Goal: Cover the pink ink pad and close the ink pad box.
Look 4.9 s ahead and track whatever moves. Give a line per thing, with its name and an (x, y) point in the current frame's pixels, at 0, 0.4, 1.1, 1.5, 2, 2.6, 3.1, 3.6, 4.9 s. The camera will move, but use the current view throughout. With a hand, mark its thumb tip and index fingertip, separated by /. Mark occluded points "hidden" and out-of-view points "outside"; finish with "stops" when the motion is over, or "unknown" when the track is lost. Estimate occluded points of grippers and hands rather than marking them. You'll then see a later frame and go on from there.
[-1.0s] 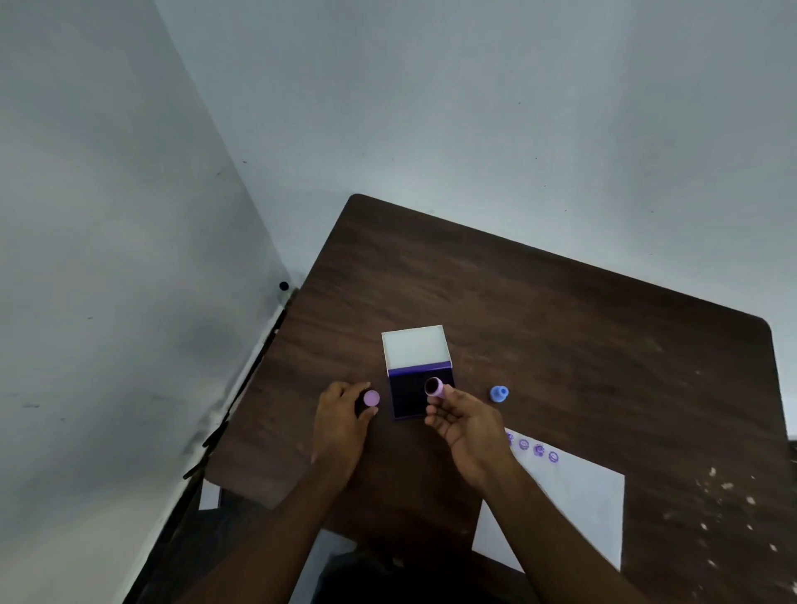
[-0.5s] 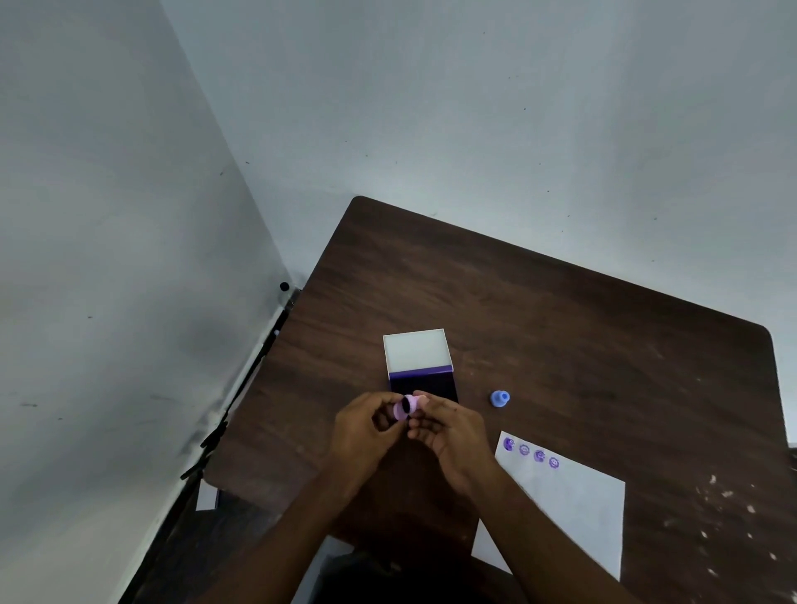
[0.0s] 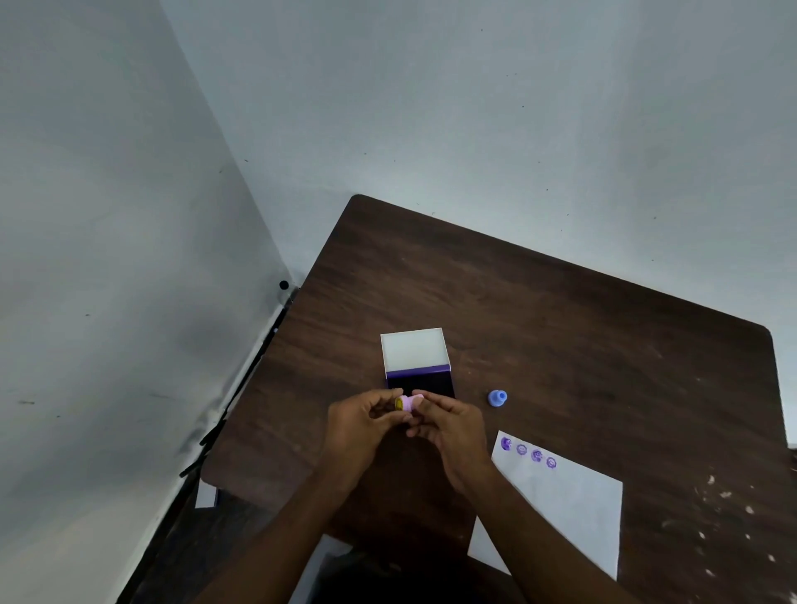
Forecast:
small pink stamp: (413, 402) (419, 397) (431, 388) (466, 370) (486, 382) (486, 382) hidden hidden hidden
round pink stamp cap: (403, 403) (411, 398) (421, 387) (455, 370) hidden hidden hidden hidden hidden
ink pad box with white and purple lid: (417, 371) (417, 371) (417, 371) (417, 371) (417, 371) (417, 371) (417, 373) (419, 373) (419, 398)
left hand: (406, 416)/(401, 392) (415, 411)/(410, 396) (426, 400)/(419, 372) (444, 391)/(438, 372) (462, 387)/(460, 368) (458, 386)/(455, 368) (376, 362)/(372, 349) (382, 364)/(385, 355) (396, 397)/(390, 405)
right hand: (413, 403)/(414, 396) (421, 396)/(418, 392) (434, 388)/(428, 384) (461, 363)/(464, 366) (487, 374)/(488, 383) (478, 383)/(489, 373) (454, 357)/(446, 345) (459, 350)/(446, 344) (457, 384)/(457, 392)

